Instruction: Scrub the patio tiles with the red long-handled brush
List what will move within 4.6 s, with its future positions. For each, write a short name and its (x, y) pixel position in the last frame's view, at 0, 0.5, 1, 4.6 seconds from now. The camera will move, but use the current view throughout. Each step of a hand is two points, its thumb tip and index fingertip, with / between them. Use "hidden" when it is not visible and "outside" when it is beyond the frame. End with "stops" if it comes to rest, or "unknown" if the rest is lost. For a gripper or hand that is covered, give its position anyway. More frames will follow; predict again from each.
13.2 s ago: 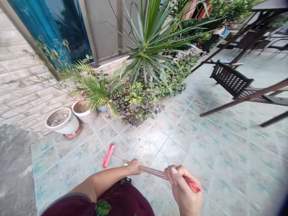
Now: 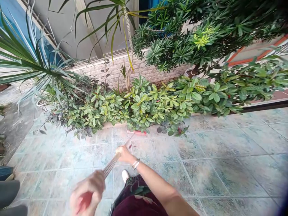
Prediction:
red long-handled scrub brush: (115, 160) (115, 175) (142, 151) outside
left hand: (98, 195)/(98, 201) outside (138, 171)/(129, 174) outside
right hand: (118, 157)/(120, 156) (114, 168)/(119, 171) unknown

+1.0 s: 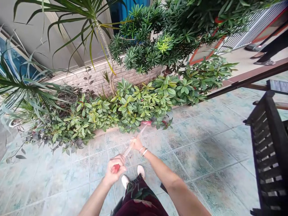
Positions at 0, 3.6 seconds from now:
red long-handled scrub brush: (130, 149) outside
left hand: (128, 168)/(121, 174) outside

